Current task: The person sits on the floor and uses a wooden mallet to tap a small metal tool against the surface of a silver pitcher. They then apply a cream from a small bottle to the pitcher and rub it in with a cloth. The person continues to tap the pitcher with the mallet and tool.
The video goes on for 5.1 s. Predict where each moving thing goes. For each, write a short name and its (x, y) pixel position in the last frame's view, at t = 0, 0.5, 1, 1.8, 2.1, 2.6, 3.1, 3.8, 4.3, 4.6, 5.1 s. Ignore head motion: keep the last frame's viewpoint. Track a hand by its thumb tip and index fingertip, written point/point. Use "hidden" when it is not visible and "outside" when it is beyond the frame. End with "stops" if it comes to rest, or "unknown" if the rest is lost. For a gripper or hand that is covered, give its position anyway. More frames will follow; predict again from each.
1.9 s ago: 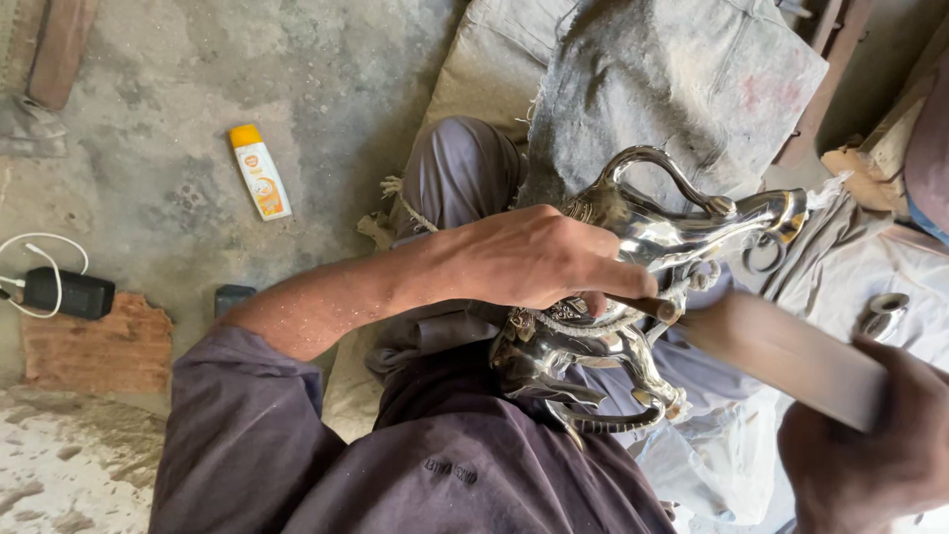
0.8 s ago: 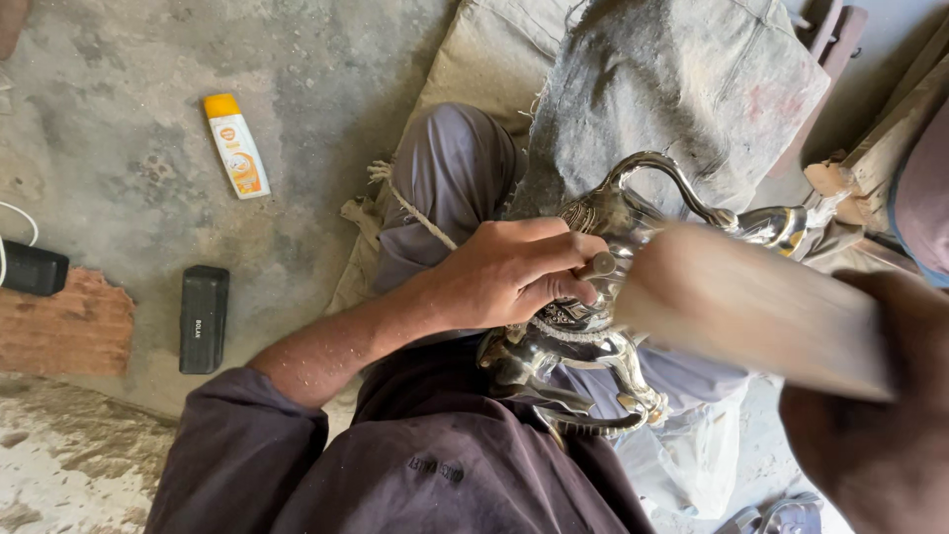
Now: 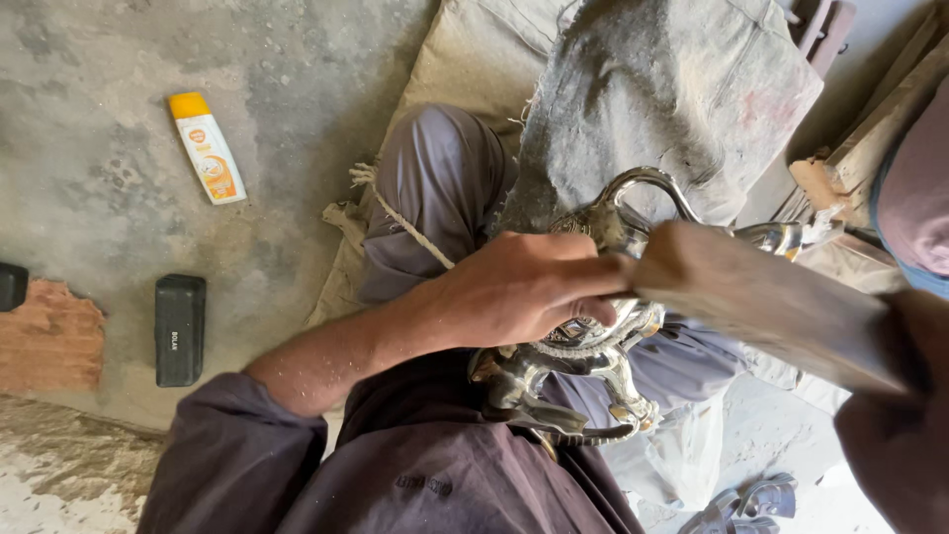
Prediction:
wooden mallet: (786, 314) (893, 323) (549, 204) (871, 386) (646, 407) (631, 472) (631, 472) (631, 472) (631, 472) hidden hidden
small metal chisel: (615, 279) (650, 301) (526, 274) (346, 220) (219, 195) (287, 241) (357, 288) (348, 326) (363, 276) (545, 290) (882, 429)
white bottle with yellow cap: (208, 148) (208, 148) (208, 148) (208, 148) (208, 148) (246, 192) (305, 255) (302, 302) (336, 230) (473, 202) (768, 382)
small flat rectangular sharpening stone: hidden hidden hidden hidden hidden hidden hidden hidden (845, 476) (805, 285) outside
left hand: (608, 304)/(643, 291) (616, 299)/(669, 300) (558, 289)/(547, 264) (377, 231)/(359, 228) (284, 185)/(209, 145) (330, 232)/(262, 159) (398, 273)/(345, 214) (389, 314)/(328, 264) (406, 261)/(351, 234) (579, 265)/(543, 246) (916, 438)/(923, 366)
right hand: (846, 348)/(844, 292) (832, 359)/(837, 301) (733, 252)/(692, 188) (794, 385)/(829, 392) (623, 419)/(642, 417) (697, 475)/(683, 442) (746, 460)/(730, 448) (668, 359)/(687, 339) (826, 460)/(873, 459) (794, 281)/(800, 277) (848, 446)/(796, 379)

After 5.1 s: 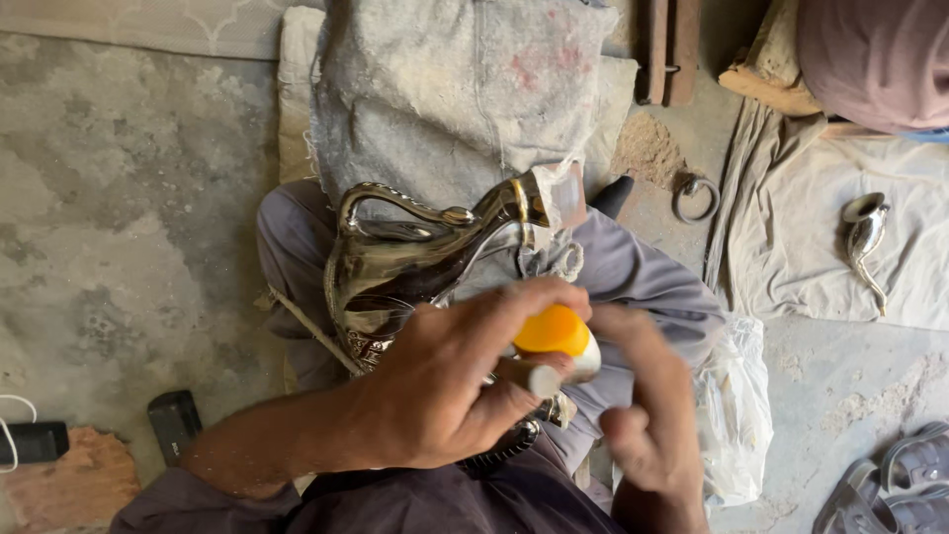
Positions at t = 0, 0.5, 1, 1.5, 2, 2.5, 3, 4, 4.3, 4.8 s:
small metal chisel: (525, 375) (507, 397) (507, 396) (507, 395) (512, 395) (515, 352) (527, 338) (453, 339) (451, 339) (446, 362)
white bottle with yellow cap: (564, 341) (529, 381) (532, 378) (532, 377) (534, 376) (561, 357) (572, 377) (587, 267) (565, 237) (609, 271)
small flat rectangular sharpening stone: (565, 196) (571, 198) (585, 232) (571, 230) (569, 216) (545, 215) stops
silver elephant-shaped pitcher: (408, 285) (408, 285) (408, 285) (408, 285) (408, 285) (408, 285) (408, 285) (354, 300) (349, 299) (359, 305)
left hand: (578, 375)/(567, 278) (530, 407)/(547, 341) (531, 404)/(545, 330) (529, 401)/(544, 329) (529, 401)/(547, 331) (535, 370)/(554, 292) (540, 336)/(537, 288) (428, 310)/(411, 322) (426, 307)/(412, 301) (463, 328)/(451, 276)
right hand: (623, 397)/(598, 326) (564, 227)/(562, 158) (552, 237)/(603, 240) (533, 254)/(585, 208) (584, 220)/(584, 193) (539, 395)/(562, 324) (561, 414)/(565, 375) (579, 287)/(599, 259) (566, 259)/(580, 225) (583, 290)/(597, 276)

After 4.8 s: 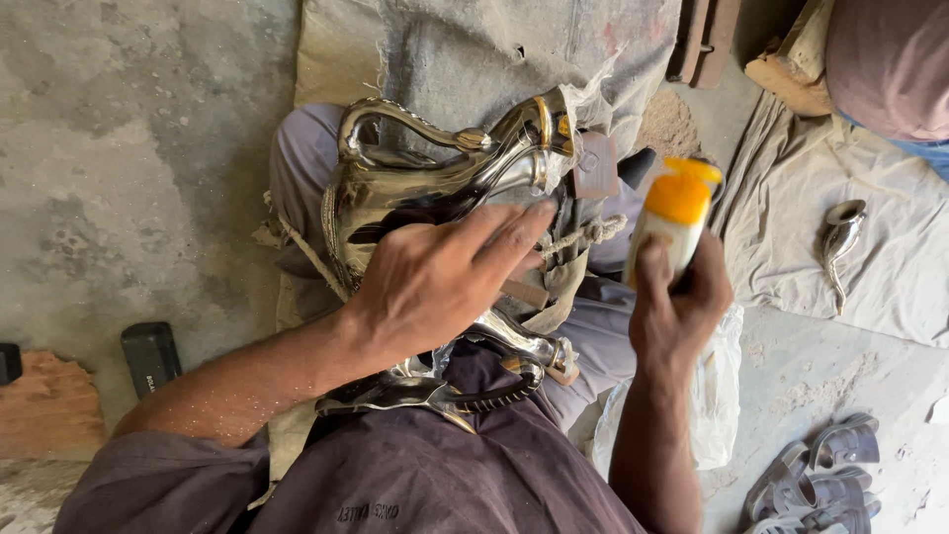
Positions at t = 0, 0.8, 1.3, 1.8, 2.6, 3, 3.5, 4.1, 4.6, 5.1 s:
small metal chisel: (522, 291) (303, 253) (215, 238) (218, 126) hidden hidden (619, 202) (586, 229) (581, 234) (580, 220)
white bottle with yellow cap: (669, 225) (405, 283) (227, 294) (264, 263) hidden hidden hidden hidden hidden hidden
left hand: (540, 259)/(543, 201) (372, 314)/(349, 244) (240, 221)/(233, 209) (240, 141)/(227, 94) (557, 148)/(625, 135) (553, 154)/(620, 135) (560, 162)/(622, 139) (567, 165)/(602, 145) (578, 159)/(605, 142) (570, 161)/(619, 143)
right hand: (648, 239)/(656, 229) (540, 322)/(555, 258) (566, 225)/(589, 160) (603, 216)/(635, 166) (624, 239)/(587, 177) (617, 231)/(588, 185) (614, 227)/(613, 191) (579, 243)/(595, 216) (575, 250)/(586, 228) (584, 248)/(589, 222)

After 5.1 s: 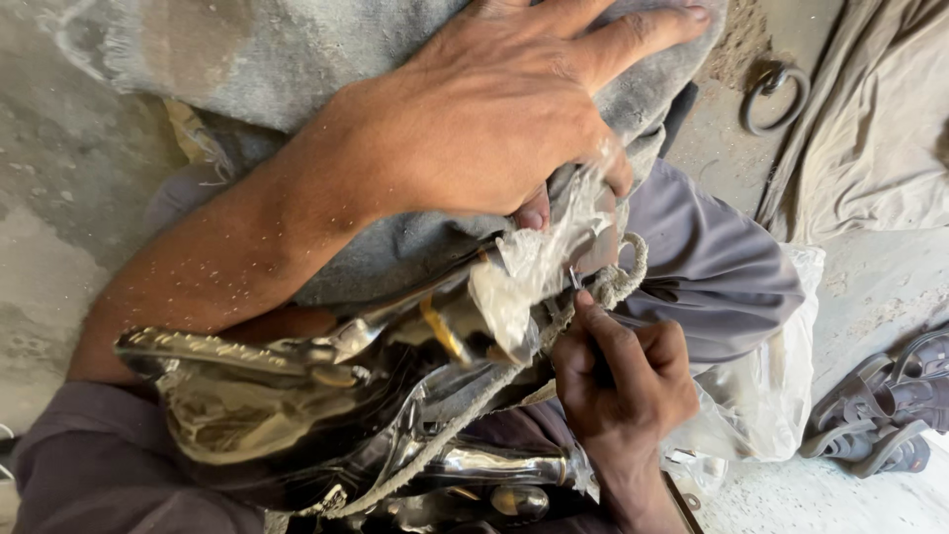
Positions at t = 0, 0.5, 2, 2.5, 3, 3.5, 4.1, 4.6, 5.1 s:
small metal chisel: (578, 291) (574, 295) hidden hidden hidden hidden (577, 353) hidden hidden
small flat rectangular sharpening stone: (592, 234) (580, 238) (557, 219) (559, 204) (561, 211) (559, 210) (552, 222) (557, 233) (554, 224)
left hand: (549, 222)/(625, 186) (545, 211)/(611, 174) (556, 189)/(606, 172) (528, 207)/(606, 188) (527, 207)/(606, 183) (530, 202)/(596, 182) (523, 233)/(601, 194) (519, 239)/(602, 203) (529, 231)/(599, 200)
right hand: (588, 327)/(591, 301) (589, 308)/(594, 296) (589, 320)/(596, 329) (579, 316)/(596, 329) (582, 317)/(594, 327) (586, 294)/(591, 277) (569, 345)/(585, 315) (584, 343)/(581, 334) (592, 321)/(585, 320)

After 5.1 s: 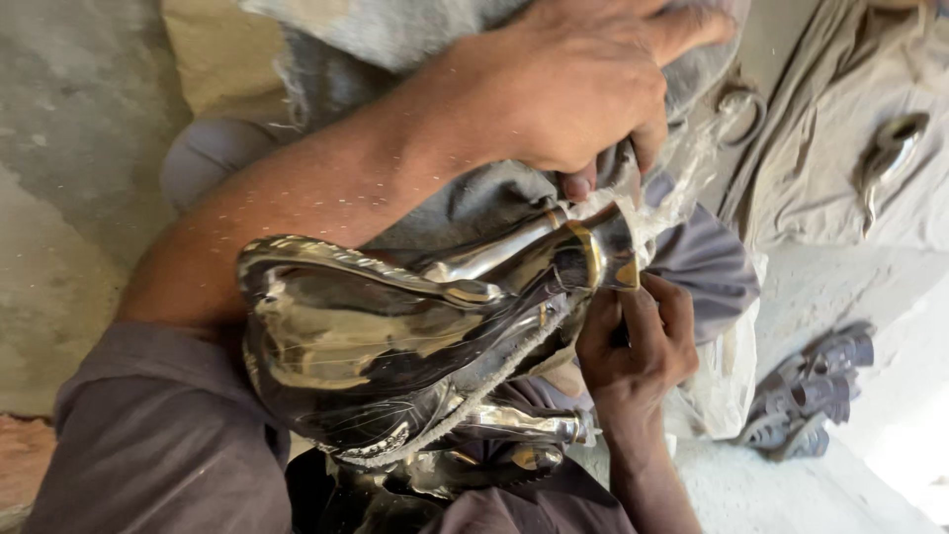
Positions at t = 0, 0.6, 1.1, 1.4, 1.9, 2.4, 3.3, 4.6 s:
small flat rectangular sharpening stone: (618, 175) (616, 172) (621, 171) (621, 169) (621, 169) (618, 176) (619, 196) (621, 173)
left hand: (579, 189)/(647, 163) (571, 187)/(651, 168) (582, 178)/(649, 160) (583, 177)/(648, 159) (574, 170)/(655, 156) (590, 164)/(652, 156) (621, 155)/(631, 159) (601, 182)/(656, 157)
right hand: (629, 271)/(625, 269) (633, 268)/(629, 261) (639, 273)/(633, 273) (649, 266)/(639, 282) (646, 263)/(640, 277) (615, 294)/(631, 285) (619, 307)/(618, 322) (638, 262)/(635, 283)

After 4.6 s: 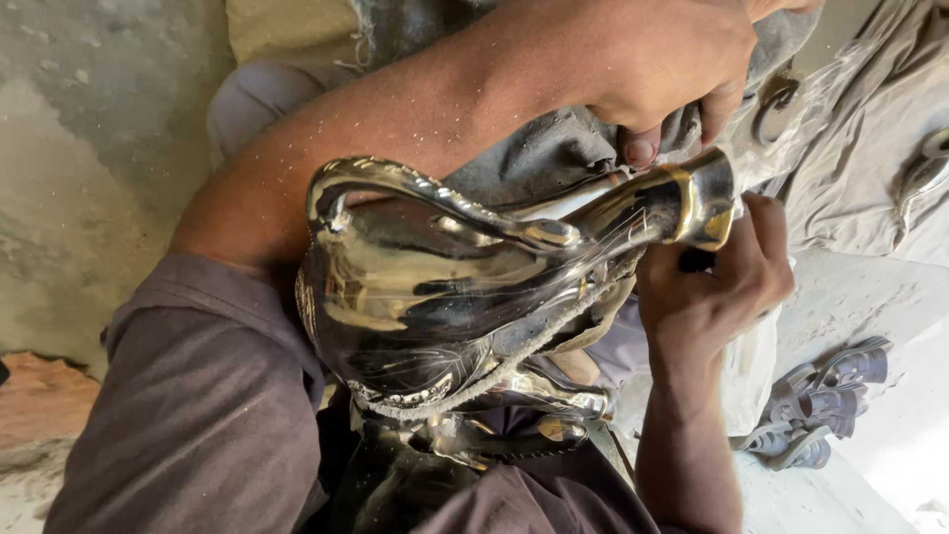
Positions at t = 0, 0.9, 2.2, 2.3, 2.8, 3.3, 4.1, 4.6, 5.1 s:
wooden mallet: (578, 366) (578, 366) (578, 366) (578, 366) (578, 366) (578, 366) (578, 366) (559, 354) (577, 379)
small metal chisel: hidden hidden (784, 138) (789, 93) (765, 98) (731, 474) outside (264, 499) (507, 358)
small flat rectangular sharpening stone: (679, 141) (680, 136) hidden hidden hidden (672, 209) stops
left hand: (658, 148)/(721, 124) (635, 148)/(708, 130) (782, 76)/(820, 44) (863, 55)/(890, 25) outside/(934, 22) (124, 166)/(118, 80) outside outside/(327, 450) (520, 430)/(501, 355)
right hand: (687, 235)/(682, 255) (698, 224)/(692, 251) (779, 138)/(805, 98) (782, 108)/(798, 75) (748, 123)/(759, 98) (814, 476)/(919, 449) (628, 334)/(647, 328) (550, 349)/(556, 332) (569, 402)/(595, 369)

